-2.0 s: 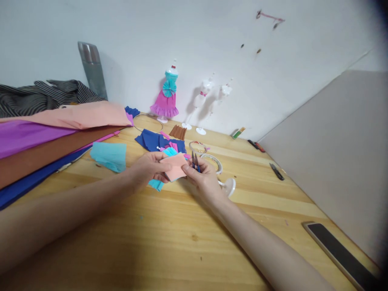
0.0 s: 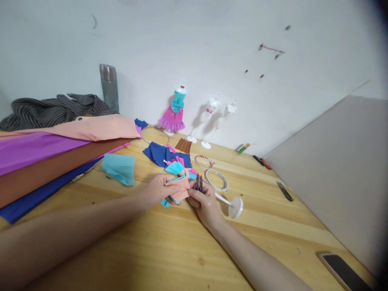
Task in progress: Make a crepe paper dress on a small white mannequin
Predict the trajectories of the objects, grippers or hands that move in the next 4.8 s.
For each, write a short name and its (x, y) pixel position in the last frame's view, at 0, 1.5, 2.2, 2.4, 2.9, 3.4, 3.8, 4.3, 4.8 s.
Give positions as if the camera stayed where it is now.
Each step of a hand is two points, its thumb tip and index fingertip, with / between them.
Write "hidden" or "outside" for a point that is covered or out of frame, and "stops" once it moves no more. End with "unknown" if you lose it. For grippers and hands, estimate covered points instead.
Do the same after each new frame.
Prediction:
folded peach crepe paper stack: (179, 189) (189, 202) (183, 231) (190, 204) (185, 207) (186, 207) (185, 225) (174, 235) (166, 234)
turquoise crepe paper sheet: (119, 168) (120, 172) (152, 174) (162, 181) (168, 196) (164, 178) (164, 165) stops
blue thread snips: (199, 184) (202, 183) (193, 201) (198, 185) (197, 187) (195, 187) (203, 202) (186, 211) (178, 222)
left hand: (186, 188)/(183, 190) (121, 172)/(121, 165) (149, 171)/(146, 165) (156, 177)/(154, 171) (176, 189)/(174, 187) (168, 173)/(165, 172) (166, 165)/(165, 164) (167, 158)/(168, 156) (166, 156)/(166, 154)
right hand: (187, 189)/(190, 190) (193, 194)/(195, 193) (189, 217)/(188, 213) (193, 199)/(187, 191) (188, 198)/(192, 199) (189, 201)/(190, 199) (192, 209)/(192, 211) (181, 220)/(180, 222) (173, 225)/(168, 220)

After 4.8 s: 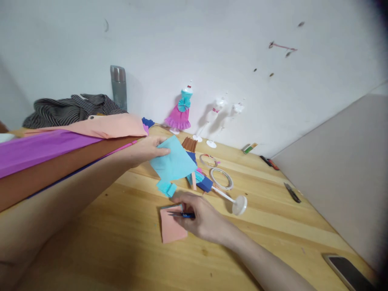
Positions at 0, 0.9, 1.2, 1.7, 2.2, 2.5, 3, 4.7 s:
turquoise crepe paper sheet: (173, 161) (190, 169) (182, 187) (189, 167) (194, 168) (192, 177) (193, 179) (184, 175)
blue thread snips: (184, 215) (217, 173) (211, 181) (221, 174) (225, 173) (230, 174) (226, 174) (205, 174)
left hand: (174, 154)/(174, 152) (189, 161)/(184, 159) (188, 176)/(178, 177) (188, 160)/(177, 162) (191, 165)/(185, 164) (185, 162)/(187, 160) (182, 165)/(187, 166) (187, 180)/(188, 179)
right hand: (180, 218)/(175, 212) (204, 173)/(209, 180) (197, 181)/(205, 189) (215, 170)/(210, 177) (208, 171)/(213, 174) (212, 176)/(212, 174) (215, 173)/(210, 176) (194, 177)/(194, 178)

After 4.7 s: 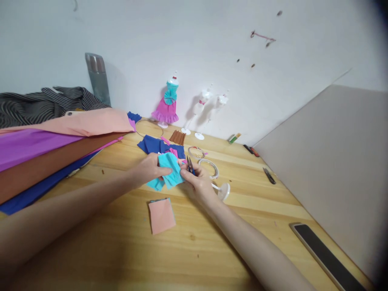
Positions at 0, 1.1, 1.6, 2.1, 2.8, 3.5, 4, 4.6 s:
turquoise crepe paper sheet: (171, 170) (174, 173) (175, 172) (176, 176) (177, 181) (174, 180) (175, 178) (163, 152)
blue thread snips: (191, 167) (195, 168) (197, 167) (198, 167) (193, 170) (194, 170) (197, 170) (184, 195)
left hand: (174, 174)/(174, 173) (178, 178)/(172, 179) (178, 173)/(176, 177) (175, 171)/(181, 167) (171, 180)/(179, 175) (175, 179)/(174, 178) (176, 184)/(174, 182) (164, 151)/(161, 157)
right hand: (180, 171)/(181, 172) (181, 169)/(187, 175) (184, 170)/(188, 173) (186, 172)/(189, 170) (183, 173)/(186, 179) (180, 174)/(184, 178) (182, 173)/(185, 175) (185, 201)/(184, 194)

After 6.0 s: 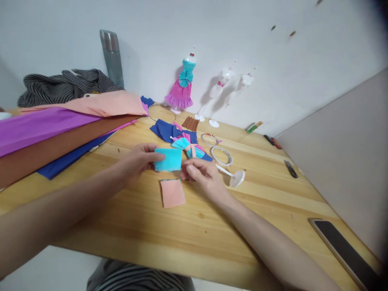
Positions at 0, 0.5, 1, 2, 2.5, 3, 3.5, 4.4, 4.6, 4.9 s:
folded peach crepe paper stack: (173, 193) (174, 197) (188, 183) (186, 175) (167, 201) (182, 181) (192, 166) (185, 167) (179, 174) (174, 177)
turquoise crepe paper sheet: (168, 159) (156, 156) (158, 161) (161, 172) (160, 169) (166, 160) (167, 158) (173, 182) (172, 186) (174, 187)
left hand: (168, 158)/(163, 158) (157, 153)/(150, 154) (160, 159)/(155, 159) (163, 170)/(162, 169) (164, 166)/(160, 168) (168, 171)/(171, 163) (156, 165)/(155, 165) (164, 178)/(165, 182) (168, 179)/(169, 182) (171, 177)/(172, 177)
right hand: (184, 167)/(180, 175) (174, 185)/(171, 186) (180, 170)/(182, 178) (187, 169)/(186, 168) (176, 193)/(174, 197) (186, 174)/(185, 173) (198, 160)/(194, 155) (188, 162)/(185, 161) (181, 168)/(177, 168) (178, 170)/(176, 170)

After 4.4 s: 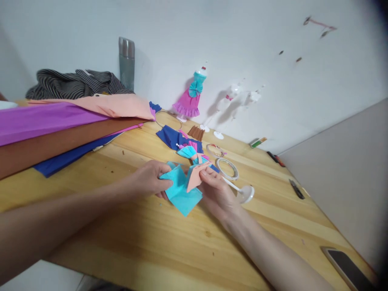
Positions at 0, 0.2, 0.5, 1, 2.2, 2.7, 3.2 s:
folded peach crepe paper stack: (196, 176) (189, 183) (183, 185) (189, 179) (185, 183) (188, 181) (187, 190)
left hand: (171, 186)/(171, 191) (175, 187)/(175, 191) (178, 186)/(179, 185) (182, 187)/(179, 190) (182, 188)/(182, 194) (184, 194)/(188, 190) (176, 187)/(172, 193)
right hand: (199, 170)/(195, 169) (192, 177)/(186, 176) (187, 178)/(184, 178) (192, 173)/(190, 174) (194, 181)/(194, 176) (196, 175)/(193, 172) (194, 180)/(189, 182)

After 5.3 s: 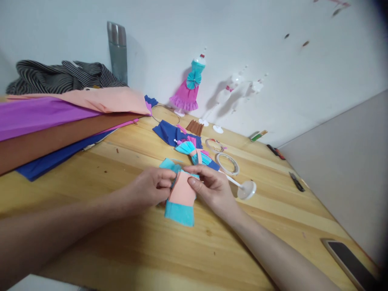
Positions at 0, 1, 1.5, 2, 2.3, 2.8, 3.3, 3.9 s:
folded peach crepe paper stack: (183, 189) (181, 179) (197, 166) (203, 166) (189, 175) (182, 183) (178, 188) (177, 197)
turquoise crepe paper sheet: (180, 206) (175, 197) (176, 179) (173, 181) (171, 184) (174, 197) (175, 208) (176, 213)
right hand: (187, 178)/(182, 171) (186, 190)/(183, 194) (203, 164)/(205, 168) (210, 163)/(214, 169) (194, 171)/(199, 178) (180, 178)/(187, 187) (183, 183)/(180, 163) (178, 189)/(170, 180)

